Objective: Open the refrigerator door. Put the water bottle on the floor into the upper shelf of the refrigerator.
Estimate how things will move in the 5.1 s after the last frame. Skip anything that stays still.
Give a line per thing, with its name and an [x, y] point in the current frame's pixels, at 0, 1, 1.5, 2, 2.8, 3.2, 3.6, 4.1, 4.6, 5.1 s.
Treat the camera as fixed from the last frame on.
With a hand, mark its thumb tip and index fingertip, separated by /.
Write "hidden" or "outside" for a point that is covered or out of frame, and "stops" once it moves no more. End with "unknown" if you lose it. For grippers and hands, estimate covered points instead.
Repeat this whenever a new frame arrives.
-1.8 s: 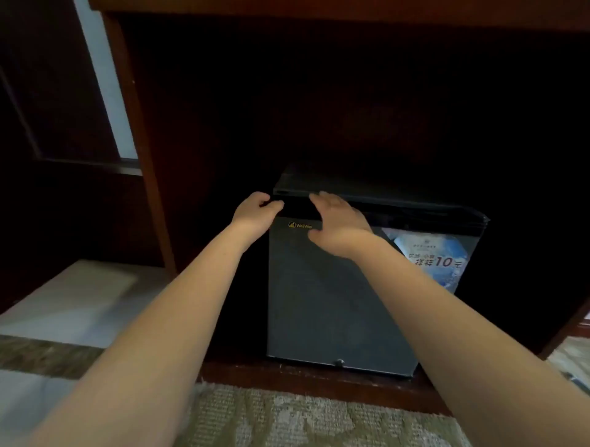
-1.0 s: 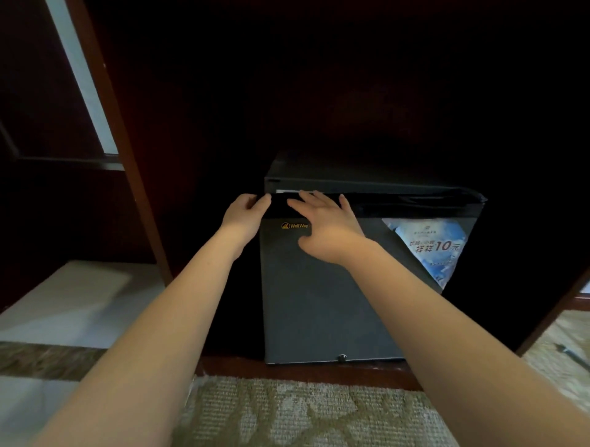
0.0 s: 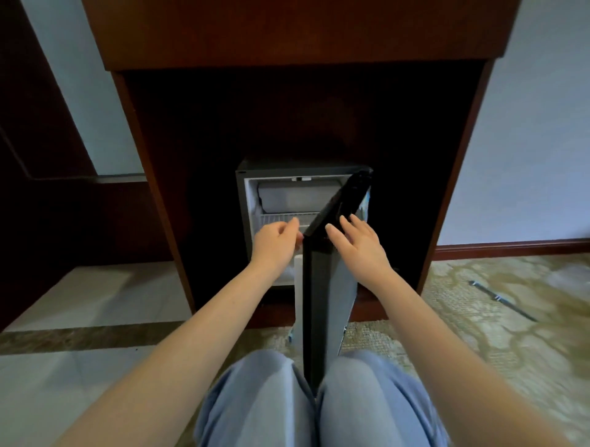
mini refrigerator door: [330, 281] [423, 277] [430, 263] [432, 250] stops
clear water bottle with white cap: hidden [518, 446] [518, 446] [518, 446] [518, 446] [518, 446] [518, 446] [518, 431] [513, 376] [471, 376]
left hand: [295, 216]/[304, 239] [483, 213]/[470, 200] [483, 205]/[466, 197] [370, 217]/[363, 219] [346, 259]/[344, 262] [464, 332]/[460, 336] [511, 420]/[504, 420] [494, 411]/[479, 383] [515, 410]/[504, 384] [481, 398]/[459, 377]
right hand: [326, 227]/[340, 214] [526, 222]/[532, 212] [523, 207]/[542, 193] [399, 228]/[396, 215] [369, 271]/[366, 267] [485, 353]/[486, 344] [511, 439]/[529, 431] [517, 418]/[526, 422] [511, 353]/[510, 356] outside

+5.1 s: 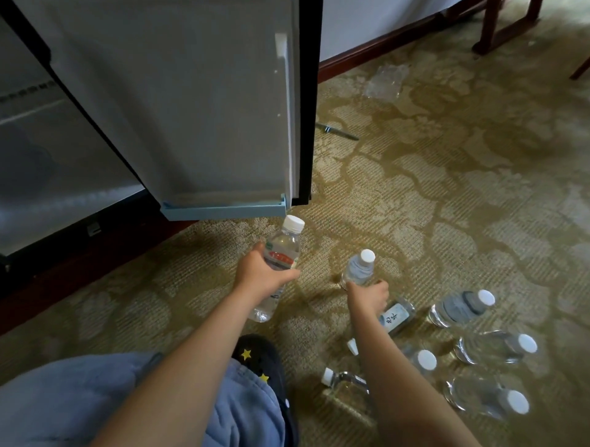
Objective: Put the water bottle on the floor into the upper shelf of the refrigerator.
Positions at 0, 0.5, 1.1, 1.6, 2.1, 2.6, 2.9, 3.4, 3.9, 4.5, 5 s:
clear water bottle with white cap: [276, 267] [274, 267] [218, 225] outside outside outside outside outside outside outside outside
clear water bottle with white cap: [358, 270] [348, 262] [246, 256] outside outside outside outside outside outside outside outside
left hand: [301, 270]/[280, 255] [297, 272]/[276, 255] [248, 223]/[220, 210] outside outside outside outside outside outside outside outside
right hand: [349, 280]/[378, 283] [342, 266]/[366, 260] [262, 236]/[280, 220] [13, 195]/[66, 155] outside outside outside outside/[17, 166] outside outside outside

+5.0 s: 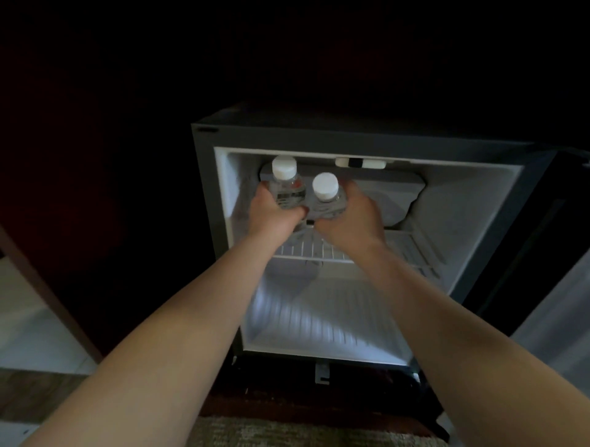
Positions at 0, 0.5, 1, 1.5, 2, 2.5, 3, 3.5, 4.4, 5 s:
clear water bottle with white cap: [287, 194] [291, 197] [291, 197] [278, 190] [278, 191] [275, 191] [278, 197] stops
clear water bottle with white cap: [325, 203] [329, 200] [329, 198] [311, 191] [311, 189] [308, 190] [314, 196] stops
left hand: [305, 207]/[282, 186] [310, 200]/[297, 186] [310, 207]/[298, 197] [296, 202]/[289, 196] [286, 212]/[280, 204] [282, 217]/[272, 206] [292, 226]/[282, 230] [464, 355]/[443, 384] unknown
right hand: [315, 218]/[327, 185] [313, 211]/[327, 176] [310, 190]/[325, 176] [296, 181]/[313, 171] [295, 218]/[313, 196] [285, 215]/[308, 196] [320, 228]/[337, 219] [552, 365]/[542, 355] unknown

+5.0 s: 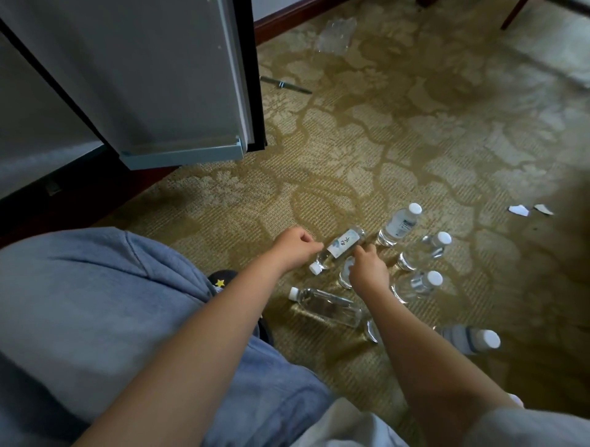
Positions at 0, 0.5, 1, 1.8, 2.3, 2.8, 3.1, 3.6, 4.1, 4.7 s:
clear water bottle with white cap: [350, 271] [330, 236] [269, 239] [258, 256] [258, 249] [195, 187] [18, 121] outside outside outside
clear water bottle with white cap: [327, 307] [327, 307] [327, 307] [325, 308] [310, 285] [258, 201] [156, 134] outside outside outside
left hand: [322, 243]/[315, 246] [323, 249]/[314, 201] [299, 250]/[285, 229] [282, 267]/[255, 246] [283, 260]/[256, 241] [236, 168]/[200, 170] [99, 71]/[68, 92] outside outside outside
right hand: [358, 265]/[358, 256] [334, 212]/[339, 205] [298, 197]/[295, 193] [306, 314]/[309, 291] [292, 283]/[304, 263] [255, 184]/[262, 173] [144, 92]/[183, 97] outside outside outside

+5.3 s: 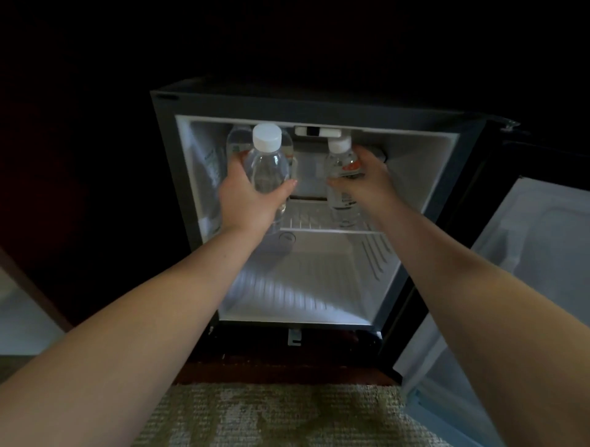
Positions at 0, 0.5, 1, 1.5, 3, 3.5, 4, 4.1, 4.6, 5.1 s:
clear water bottle with white cap: [268, 177] [270, 184] [267, 180] [268, 182] [337, 214] [358, 176] [348, 170] stops
clear water bottle with white cap: [345, 180] [342, 183] [327, 172] [311, 169] stops
left hand: [295, 177]/[254, 153] [296, 185]/[259, 164] [293, 183]/[257, 160] [294, 189]/[260, 162] [375, 201]/[327, 198] [316, 240]/[295, 220] [306, 238]/[290, 225] [307, 239]/[290, 224] [305, 242]/[292, 223] [284, 260]/[270, 263]
right hand: [324, 177]/[338, 151] [339, 166]/[352, 158] [310, 155]/[325, 154] [286, 172]/[309, 146] [316, 265]/[318, 233] [337, 202]/[346, 191] [322, 203]/[347, 176] [320, 200]/[342, 175] [333, 197]/[363, 178] [293, 244]/[296, 247]

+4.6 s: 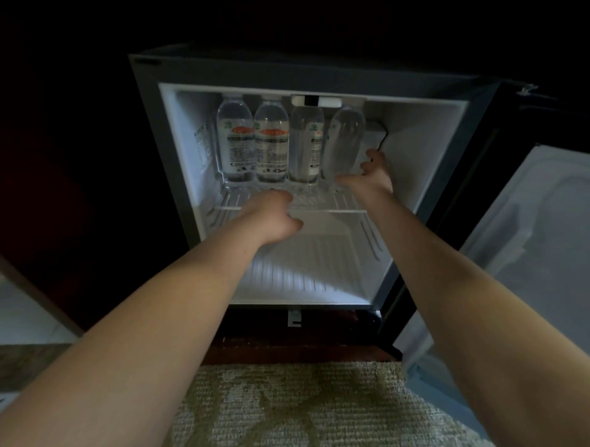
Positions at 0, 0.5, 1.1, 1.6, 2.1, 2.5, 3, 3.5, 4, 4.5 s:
left hand: [305, 222]/[290, 203] [285, 239]/[269, 243] outside unknown
right hand: [332, 175]/[363, 155] [294, 223]/[296, 226] unknown

